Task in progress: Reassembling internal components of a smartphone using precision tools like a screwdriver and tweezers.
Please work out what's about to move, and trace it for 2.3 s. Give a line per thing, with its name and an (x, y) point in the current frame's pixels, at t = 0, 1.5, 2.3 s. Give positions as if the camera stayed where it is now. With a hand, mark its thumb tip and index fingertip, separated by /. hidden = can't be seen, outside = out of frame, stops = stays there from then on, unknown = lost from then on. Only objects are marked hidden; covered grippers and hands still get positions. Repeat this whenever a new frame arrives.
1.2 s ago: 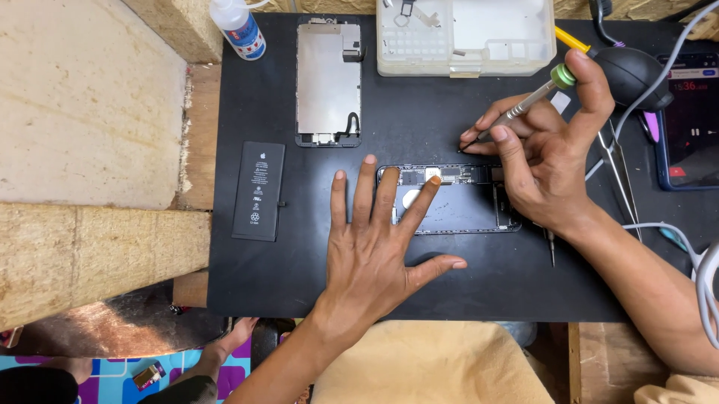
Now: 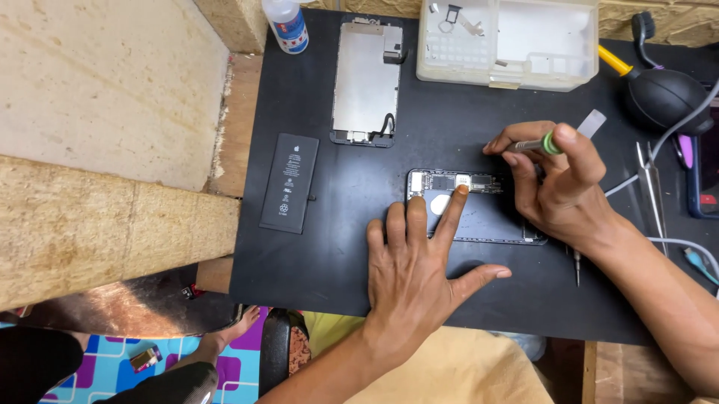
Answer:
silver precision screwdriver with green cap: (526, 146) (436, 133) (542, 97)
right hand: (518, 153)/(554, 138) (420, 155)/(454, 102) (517, 107)/(585, 46)

